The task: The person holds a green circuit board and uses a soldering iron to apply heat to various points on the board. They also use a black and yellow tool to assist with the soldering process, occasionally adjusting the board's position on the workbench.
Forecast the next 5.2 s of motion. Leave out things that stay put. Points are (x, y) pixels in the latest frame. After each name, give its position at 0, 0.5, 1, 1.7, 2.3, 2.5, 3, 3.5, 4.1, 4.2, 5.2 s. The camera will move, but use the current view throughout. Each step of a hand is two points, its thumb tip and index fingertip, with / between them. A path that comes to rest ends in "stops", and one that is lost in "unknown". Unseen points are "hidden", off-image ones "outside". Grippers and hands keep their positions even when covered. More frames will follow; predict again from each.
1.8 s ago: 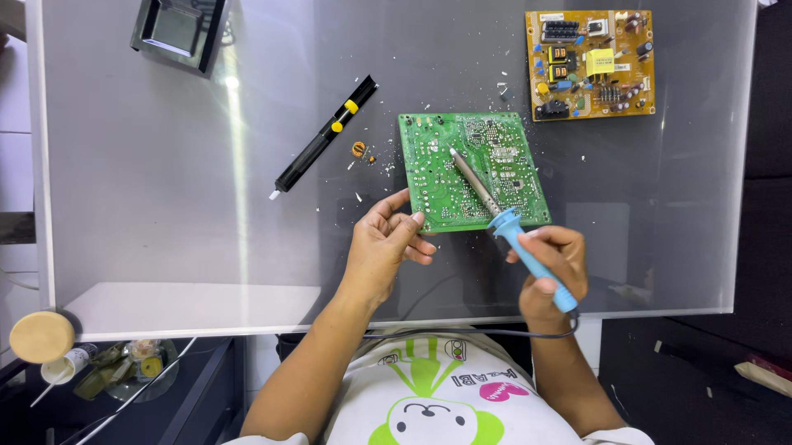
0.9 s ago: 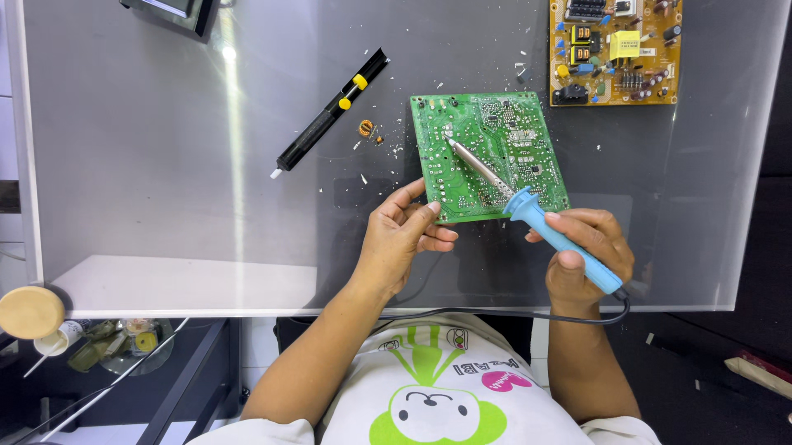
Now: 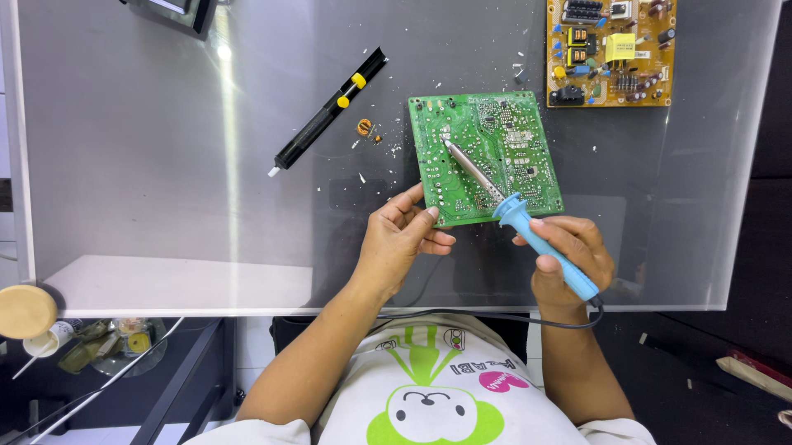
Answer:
blue soldering iron: (519, 218) (513, 221) (511, 220) (507, 222) (506, 223) (505, 223) (503, 224) (502, 224) (503, 224) (503, 225) (496, 231)
right hand: (536, 261)/(531, 227) (538, 247)/(528, 229) (542, 246)/(527, 232) (534, 253)/(523, 236) (533, 256)/(522, 237) (533, 256)/(523, 236) (530, 258)/(520, 237) (531, 260)/(519, 239) (531, 260)/(520, 238) (531, 260)/(519, 238) (508, 269)/(508, 245)

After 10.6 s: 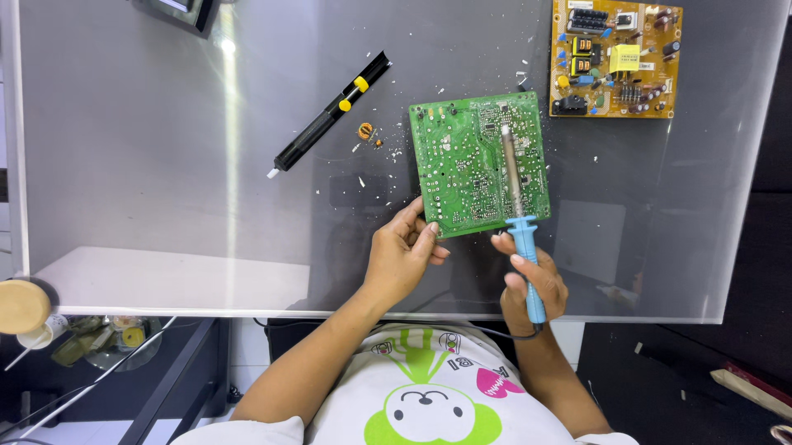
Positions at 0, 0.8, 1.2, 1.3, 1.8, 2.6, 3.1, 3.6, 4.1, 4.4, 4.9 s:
green circuit board: (480, 163) (524, 147) (529, 144) (526, 144) (523, 164) (506, 170) (500, 179) (496, 141) (491, 115) stops
blue soldering iron: (522, 230) (609, 182) (610, 182) (606, 180) (596, 198) (558, 210) (559, 218) (569, 168) (575, 178) (631, 224) (611, 197)
left hand: (433, 226)/(427, 195) (483, 147)/(482, 119) (494, 142)/(495, 119) (495, 146)/(494, 121) (486, 144)/(491, 132) (464, 151)/(469, 144) (461, 163)/(464, 173) (456, 167)/(448, 172) (449, 162)/(440, 176) (440, 177)/(431, 181) (453, 174)/(438, 188)
right hand: (506, 271)/(510, 257) (573, 210)/(596, 222) (579, 209)/(605, 224) (574, 210)/(600, 226) (564, 222)/(587, 238) (531, 239)/(551, 252) (533, 250)/(553, 256) (546, 195)/(553, 202) (555, 219)/(565, 210) (697, 299)/(659, 233) (653, 225)/(637, 196)

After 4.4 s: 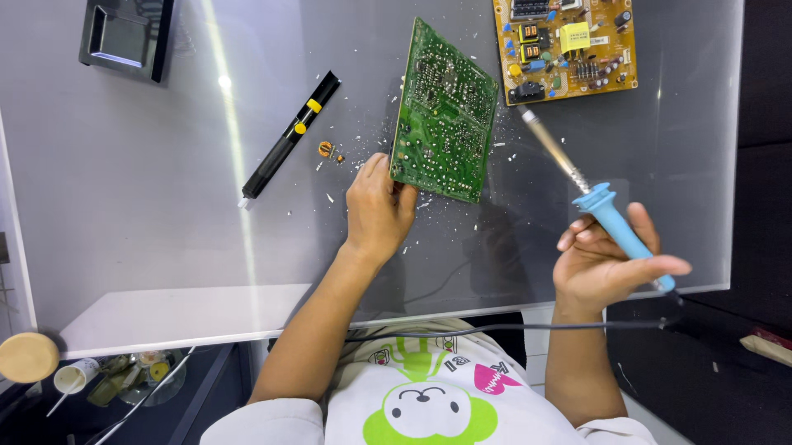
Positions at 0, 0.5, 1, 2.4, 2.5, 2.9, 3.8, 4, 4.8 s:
blue soldering iron: (598, 203) (581, 178) (544, 185) (535, 178) (535, 178) (533, 178) stops
right hand: (671, 270)/(627, 207) (626, 200)/(607, 173) (602, 182)/(567, 172) (590, 174)/(555, 166) (590, 174)/(554, 166) (582, 170)/(551, 166) (574, 163)/(549, 163) stops

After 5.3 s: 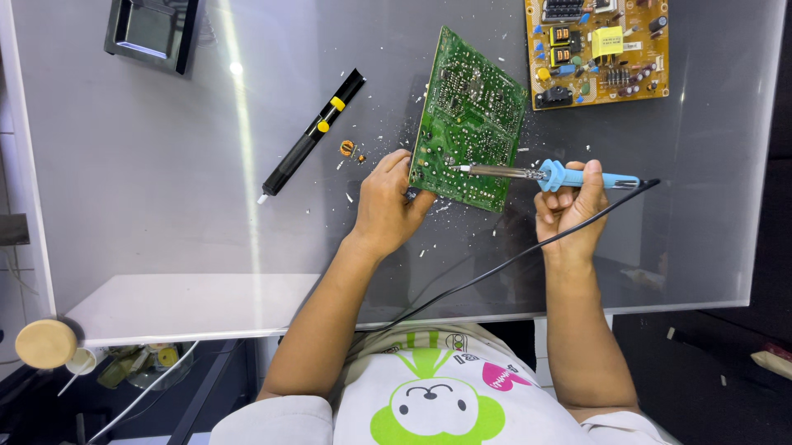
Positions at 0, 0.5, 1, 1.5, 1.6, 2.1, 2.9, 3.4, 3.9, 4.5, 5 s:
green circuit board: (468, 120) (464, 121) (458, 130) (458, 132) (458, 132) (458, 132) (467, 127) (528, 76) (533, 63) (485, 149) (476, 148)
blue soldering iron: (552, 176) (559, 174) (566, 167) (563, 163) (564, 161) (559, 157) (602, 155) (631, 156) (624, 157) (654, 176) (576, 170)
small copper coil component: hidden (473, 272) (473, 272) (480, 259) (459, 243) (360, 166) (387, 129) stops
left hand: (436, 181)/(424, 180) (401, 173)/(404, 160) (371, 185)/(380, 155) (475, 257)/(478, 251) (465, 253)/(469, 247) (357, 165)/(355, 150) (423, 184)/(423, 184) (484, 39)/(476, 45) (451, 17)/(464, 32) (455, 208)/(442, 220) (444, 215)/(436, 203)
right hand: (597, 166)/(570, 164) (609, 173)/(580, 165) (606, 178)/(585, 165) (602, 176)/(584, 162) (602, 174)/(584, 160) (598, 169)/(579, 156) (640, 176)/(619, 157) (663, 185)/(629, 189) (665, 189)/(622, 191) (690, 202)/(663, 190) (626, 185)/(592, 163)

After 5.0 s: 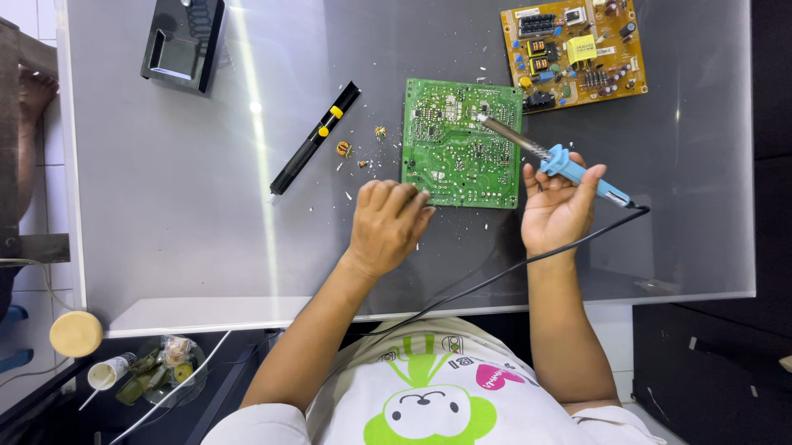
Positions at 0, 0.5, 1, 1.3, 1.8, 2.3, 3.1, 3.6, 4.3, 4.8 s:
green circuit board: (462, 143) (455, 141) (450, 140) (450, 140) (450, 140) (450, 140) (450, 140) (450, 140) (451, 135) (453, 129)
blue soldering iron: (558, 161) (550, 154) (573, 151) (570, 152) (567, 154) (563, 153) (538, 153) (539, 154) (556, 161) (556, 168)
black and yellow desoldering pump: (314, 140) (314, 140) (316, 140) (301, 99) (282, 110) (297, 120) (355, 90) (353, 103) (372, 106) (391, 96)
left hand: (433, 203)/(425, 193) (398, 171)/(387, 155) (348, 122)/(327, 102) (313, 90)/(295, 74) (289, 105)/(263, 72) (296, 113)/(285, 90) (366, 85)/(346, 63) (353, 89)/(338, 77) (382, 97)/(360, 75) (401, 92)/(383, 67)
right hand: (605, 171)/(572, 154) (594, 162)/(564, 147) (618, 142)/(578, 138) (615, 140)/(576, 140) (613, 144)/(575, 141) (607, 142)/(569, 142) (532, 134)/(536, 144) (533, 138)/(535, 145) (557, 139)/(554, 147) (561, 153)/(559, 158)

